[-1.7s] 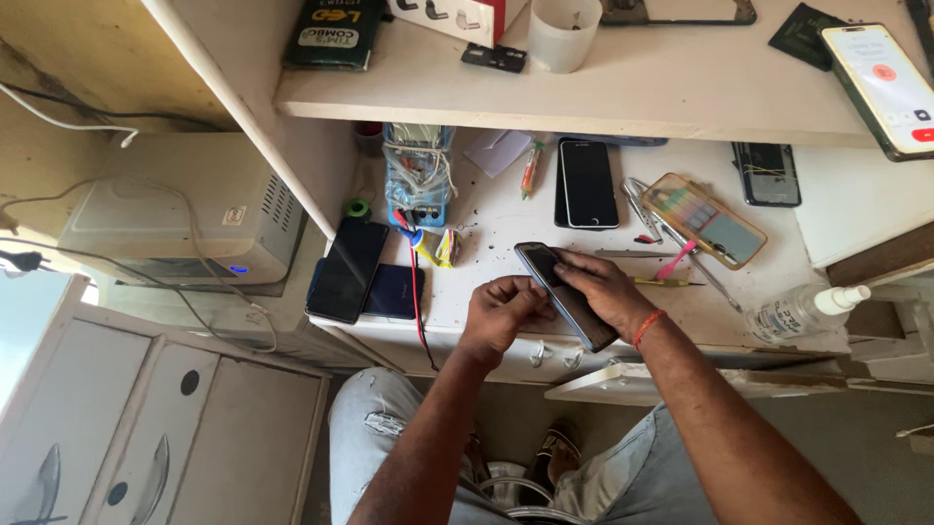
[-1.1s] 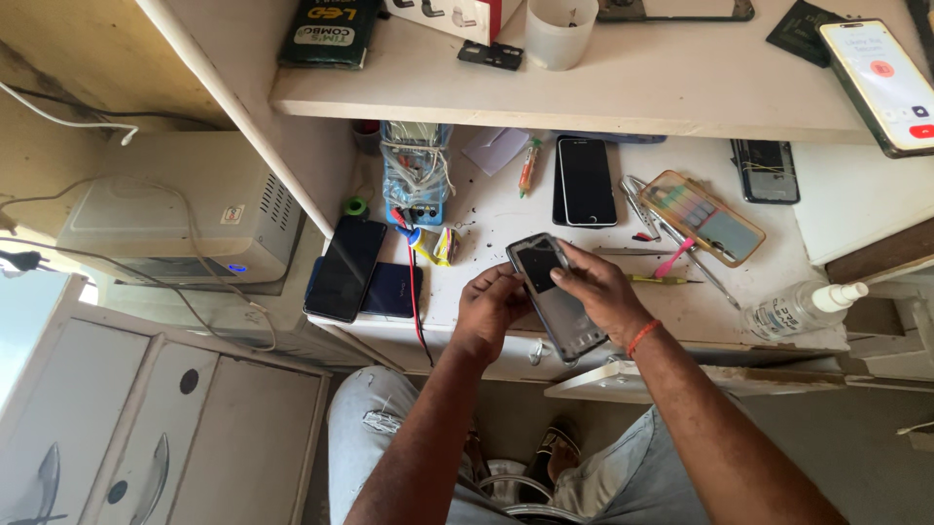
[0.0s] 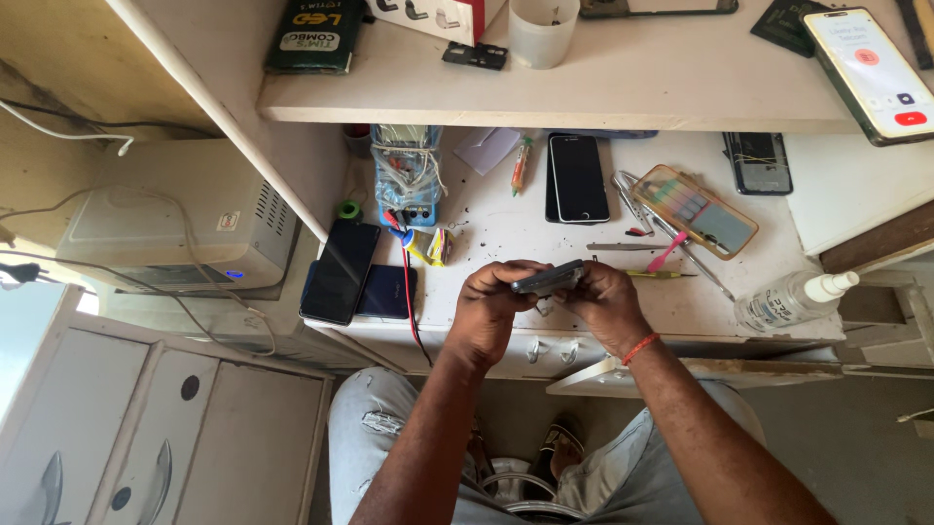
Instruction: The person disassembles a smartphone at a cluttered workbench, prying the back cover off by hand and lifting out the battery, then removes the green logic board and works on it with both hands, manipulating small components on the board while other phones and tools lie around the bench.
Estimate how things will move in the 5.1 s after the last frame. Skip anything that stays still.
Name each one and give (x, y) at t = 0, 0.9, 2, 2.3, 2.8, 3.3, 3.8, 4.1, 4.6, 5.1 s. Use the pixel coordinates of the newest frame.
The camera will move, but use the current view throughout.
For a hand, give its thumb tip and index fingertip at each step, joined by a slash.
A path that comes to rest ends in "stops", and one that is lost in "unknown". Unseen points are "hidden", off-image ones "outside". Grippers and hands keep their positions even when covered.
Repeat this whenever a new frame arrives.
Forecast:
grey smartphone with exposed back: (549, 279) (505, 267) (539, 302) (538, 291) (537, 293) (523, 271) (525, 254) stops
thin SIM ejector pin: hidden hidden hidden (449, 225) (510, 238) (586, 254) (571, 265) (565, 256) stops
left hand: (530, 302)/(526, 280) (472, 267)/(464, 270) (534, 287)/(525, 286) (537, 290)/(527, 286) (534, 292)/(526, 289) (512, 269)/(519, 281) (512, 248)/(519, 263) stops
right hand: (558, 297)/(560, 284) (551, 281)/(561, 254) (494, 230)/(495, 225) (459, 223)/(453, 216) (460, 218)/(460, 210) (584, 258)/(596, 248) (577, 276)/(581, 263) (571, 268)/(576, 258) (562, 263)/(567, 254) (561, 263)/(568, 256)

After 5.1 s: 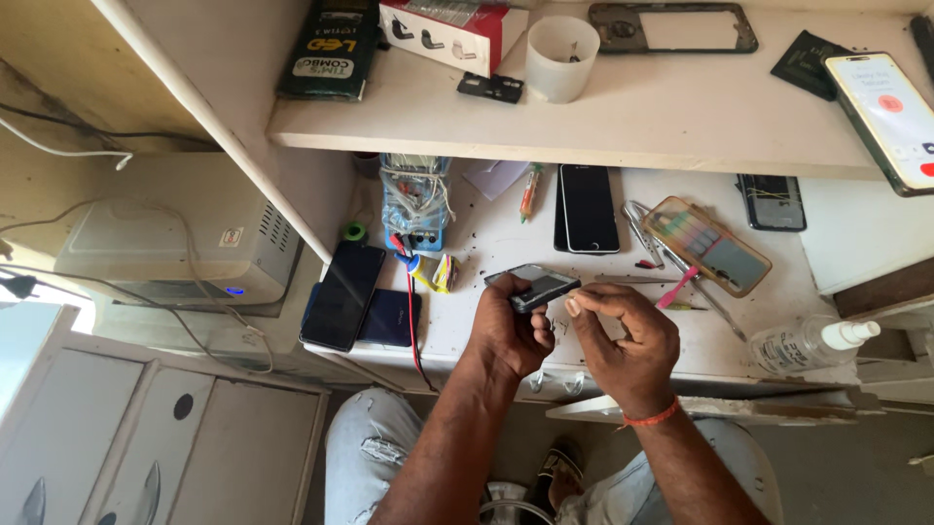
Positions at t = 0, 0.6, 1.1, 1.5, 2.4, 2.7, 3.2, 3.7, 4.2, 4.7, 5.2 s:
grey smartphone with exposed back: (534, 286) (535, 286) (535, 290) (535, 289) (521, 282) (522, 284) (517, 282) stops
thin SIM ejector pin: (572, 293) (573, 294) (573, 299) (577, 299) (587, 290) (571, 306) (565, 313) stops
right hand: (573, 303)/(580, 297) (576, 304)/(581, 298) (575, 309)/(576, 300) (573, 310)/(578, 309) (586, 294)/(590, 279) (578, 307)/(572, 311) (577, 312)/(569, 317) (582, 312)/(578, 316) (576, 310)/(576, 322) (577, 313)/(580, 324) (578, 315)/(575, 317)

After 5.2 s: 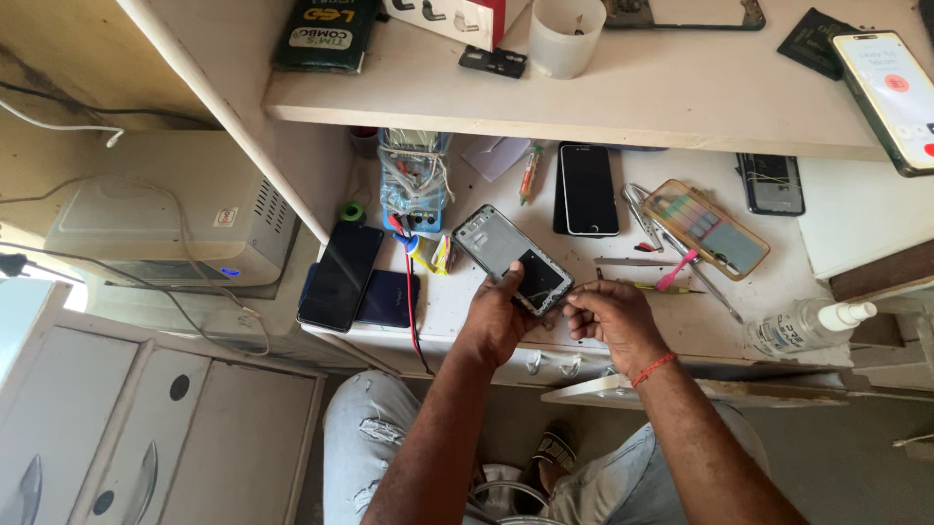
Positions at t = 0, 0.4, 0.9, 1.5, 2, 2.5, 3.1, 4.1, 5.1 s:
small black SIM tray: hidden hidden hidden hidden hidden hidden (572, 296) (575, 269) hidden
left hand: (515, 262)/(529, 267) (520, 266)/(535, 268) (521, 268)/(535, 267) (516, 266)/(534, 268) (514, 266)/(534, 268) (512, 263)/(528, 262) (514, 267)/(530, 263) (507, 266)/(525, 268) (495, 275)/(520, 289)
right hand: (576, 297)/(573, 299) (576, 296)/(575, 301) (574, 293)/(574, 303) (573, 294)/(577, 305) (578, 295)/(579, 307) (588, 296)/(585, 285) (580, 299)/(579, 290) (597, 284)/(597, 274) (559, 282)/(572, 262)

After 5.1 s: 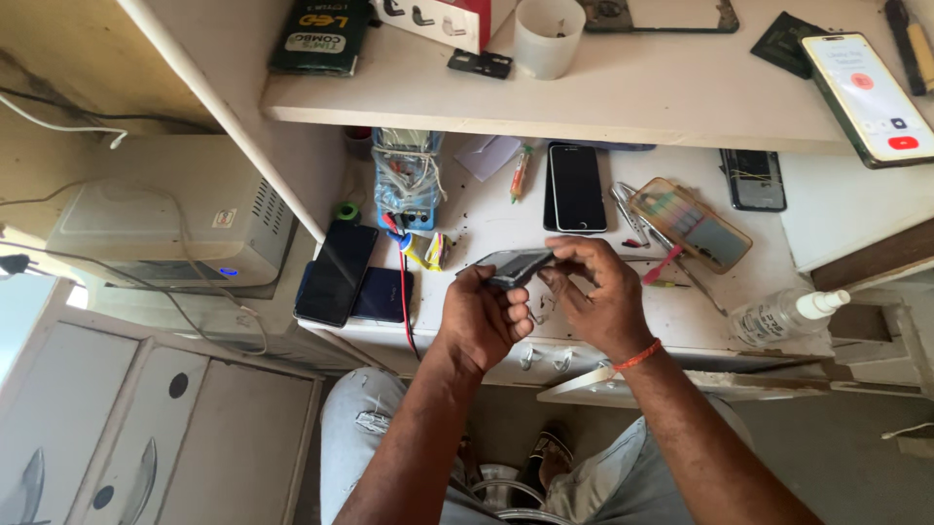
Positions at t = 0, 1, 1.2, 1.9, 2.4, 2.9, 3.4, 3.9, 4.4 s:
grey smartphone with exposed back: (511, 265) (504, 262) (502, 262) (497, 263) (495, 264) (497, 264) (498, 267) (492, 267) (487, 267)
left hand: (486, 270)/(511, 284) (496, 277)/(486, 256) stops
right hand: (546, 274)/(558, 254) (535, 262)/(540, 253) (548, 262)/(536, 253) (548, 264)/(530, 259) (546, 265)/(528, 259) (545, 267)/(529, 260) (507, 282)/(518, 268) (523, 269)/(510, 269) (502, 279)/(501, 274)

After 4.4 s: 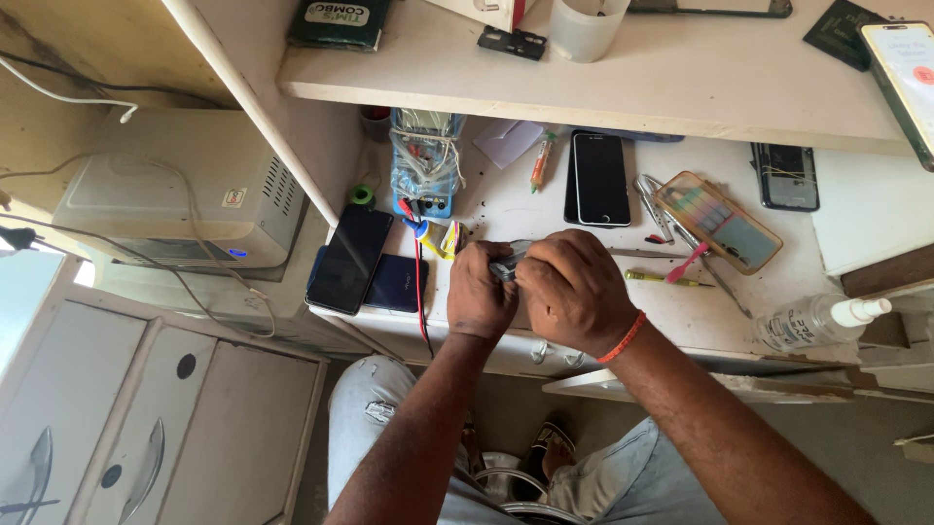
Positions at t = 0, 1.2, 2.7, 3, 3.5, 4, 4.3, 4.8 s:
grey smartphone with exposed back: (509, 260) (554, 251) (553, 258) (532, 247) (542, 256) stops
left hand: (508, 279)/(503, 252) (550, 266)/(533, 257) (547, 266)/(531, 267) (525, 255)/(506, 252) (535, 266)/(517, 264) stops
right hand: (528, 275)/(528, 269) (559, 250)/(600, 235) (582, 262)/(594, 250) (562, 264)/(596, 269) (561, 265)/(570, 241) (568, 257)/(570, 242) stops

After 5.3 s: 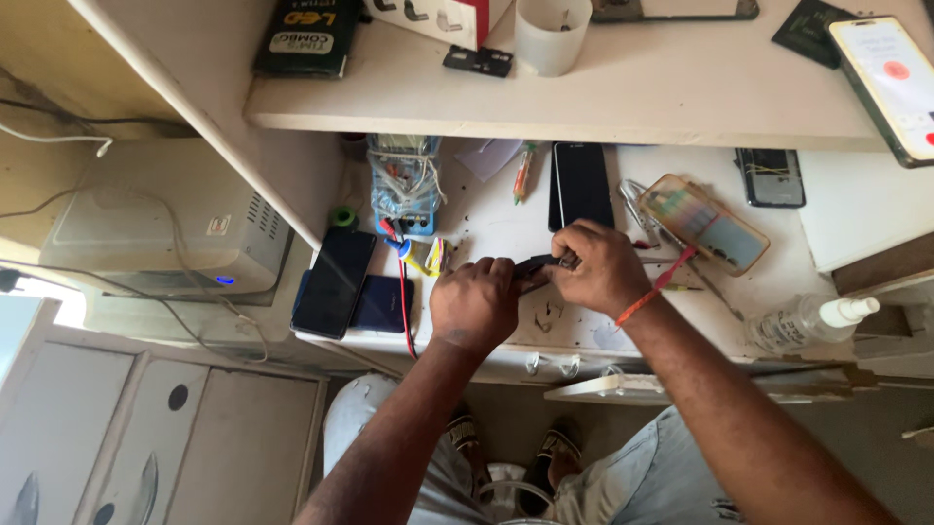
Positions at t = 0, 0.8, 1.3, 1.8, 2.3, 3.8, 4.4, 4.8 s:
grey smartphone with exposed back: (531, 268) (532, 270) (533, 269) (533, 270) (528, 275) (490, 294) (509, 285) (524, 278)
left hand: (519, 283)/(503, 280) (520, 283)/(503, 281) (518, 283)/(502, 281) (520, 286)/(504, 283) (526, 283)/(504, 284) (487, 306)/(460, 300) (469, 306)/(458, 300) (475, 302)/(458, 301)
right hand: (548, 267)/(561, 252) (548, 264)/(565, 258) (541, 270)/(563, 256) (539, 282)/(559, 259) (551, 278)/(550, 265) (499, 305)/(517, 284) (456, 313)/(469, 299) (458, 304)/(461, 299)

